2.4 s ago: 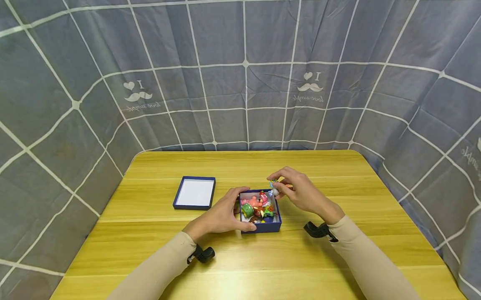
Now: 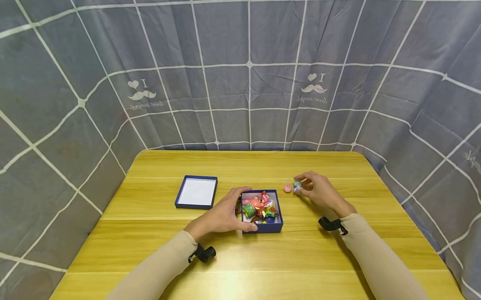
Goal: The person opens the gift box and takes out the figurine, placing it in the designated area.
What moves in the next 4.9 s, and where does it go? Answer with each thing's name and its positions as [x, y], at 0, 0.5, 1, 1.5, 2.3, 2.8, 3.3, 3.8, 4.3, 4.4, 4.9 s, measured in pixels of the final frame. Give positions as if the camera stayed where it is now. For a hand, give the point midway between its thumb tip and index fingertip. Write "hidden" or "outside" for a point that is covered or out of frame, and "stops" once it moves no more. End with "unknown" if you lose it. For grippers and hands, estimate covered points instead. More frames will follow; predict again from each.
right hand: [293, 185] [295, 187] [300, 187] [299, 187] [298, 184] [289, 183] [272, 191] [260, 203] [256, 212] [256, 214] [255, 217]

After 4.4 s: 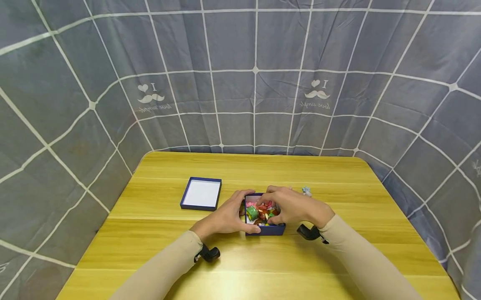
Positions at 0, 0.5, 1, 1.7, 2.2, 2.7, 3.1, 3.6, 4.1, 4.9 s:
red-brown and green figurine: [266, 214] [265, 214] [265, 213] [266, 212] [268, 210] [267, 205] [270, 201] [276, 195] [285, 190] [298, 184]
right hand: [260, 215] [259, 218] [260, 216] [262, 213] [264, 210] [264, 206] [268, 202] [274, 194] [282, 190] [297, 183]

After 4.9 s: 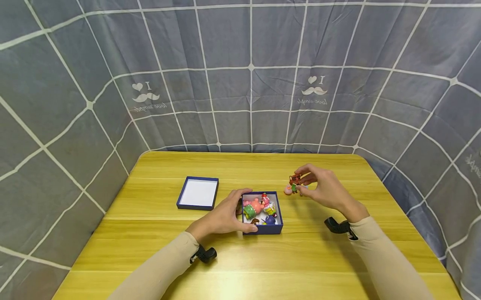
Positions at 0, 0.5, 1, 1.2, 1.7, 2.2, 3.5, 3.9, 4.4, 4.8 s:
red-brown and green figurine: [295, 183] [303, 182] [311, 180] [314, 180] [320, 183] [321, 186] stops
right hand: [294, 182] [300, 181] [308, 179] [311, 179] [317, 182] [319, 185] stops

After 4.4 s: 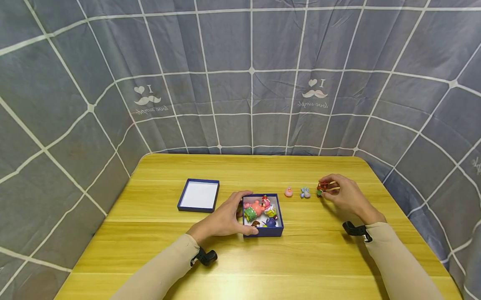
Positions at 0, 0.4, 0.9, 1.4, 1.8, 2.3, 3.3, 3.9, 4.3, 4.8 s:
right hand: [319, 189] [319, 189] [319, 189] [319, 188] [316, 184] [308, 182] [282, 189] [270, 197] [265, 202] [263, 205]

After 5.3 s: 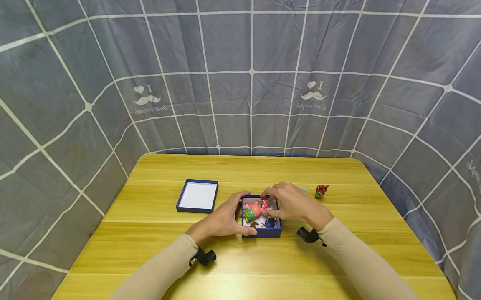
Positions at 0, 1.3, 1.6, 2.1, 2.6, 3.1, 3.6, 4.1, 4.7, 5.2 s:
red, white and yellow figurine: [266, 206] [267, 208] [267, 208] [267, 210] [267, 210] [268, 209] [269, 206] [272, 200] [281, 198] [294, 196]
right hand: [261, 207] [261, 208] [260, 207] [260, 210] [262, 209] [263, 206] [263, 205] [268, 199] [280, 196] [293, 194]

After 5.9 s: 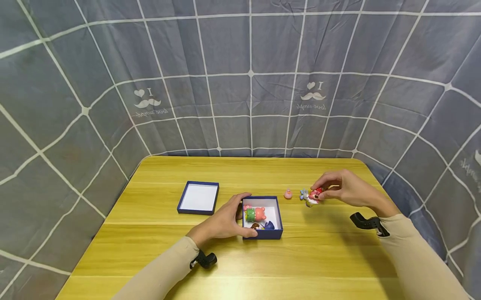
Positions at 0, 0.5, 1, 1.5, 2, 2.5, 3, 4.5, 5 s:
red, white and yellow figurine: [315, 196] [328, 196] [338, 194] [341, 192] [342, 191] [342, 190] [342, 191] hidden [345, 185]
right hand: [313, 195] [327, 192] [340, 188] [342, 187] [343, 185] [342, 185] [342, 184] [311, 183] [296, 189]

